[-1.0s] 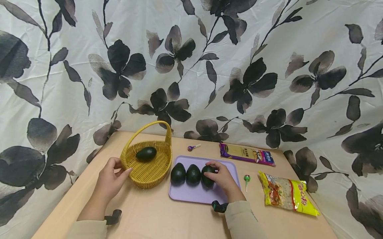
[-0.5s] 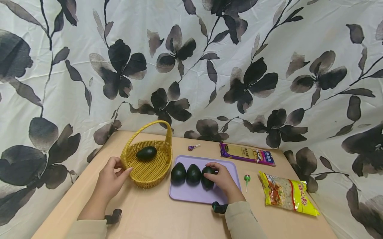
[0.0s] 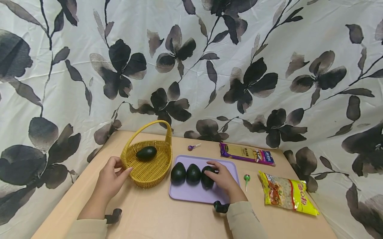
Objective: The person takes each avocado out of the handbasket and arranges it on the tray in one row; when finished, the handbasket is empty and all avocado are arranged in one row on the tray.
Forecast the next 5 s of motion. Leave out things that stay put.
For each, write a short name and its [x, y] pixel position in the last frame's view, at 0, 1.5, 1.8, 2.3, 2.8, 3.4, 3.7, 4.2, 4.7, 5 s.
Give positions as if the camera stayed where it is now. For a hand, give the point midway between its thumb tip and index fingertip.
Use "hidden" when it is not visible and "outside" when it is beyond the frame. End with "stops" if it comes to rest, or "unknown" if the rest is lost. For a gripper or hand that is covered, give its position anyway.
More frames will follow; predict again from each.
right hand: [205, 168] [182, 150] [174, 149] [163, 151] [154, 151] [150, 149] [149, 148] [145, 144] [141, 148] [139, 150]

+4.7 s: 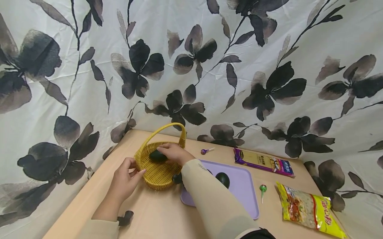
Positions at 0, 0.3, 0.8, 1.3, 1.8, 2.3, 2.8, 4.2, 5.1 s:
dark green avocado: [159, 156] [157, 157] [156, 157] [158, 165] [165, 167] [168, 157] [174, 152] [217, 154] [237, 169]
right hand: [155, 149] [153, 151] [152, 154] [153, 162] [157, 167] [157, 156] [162, 148] [208, 148] [233, 163]

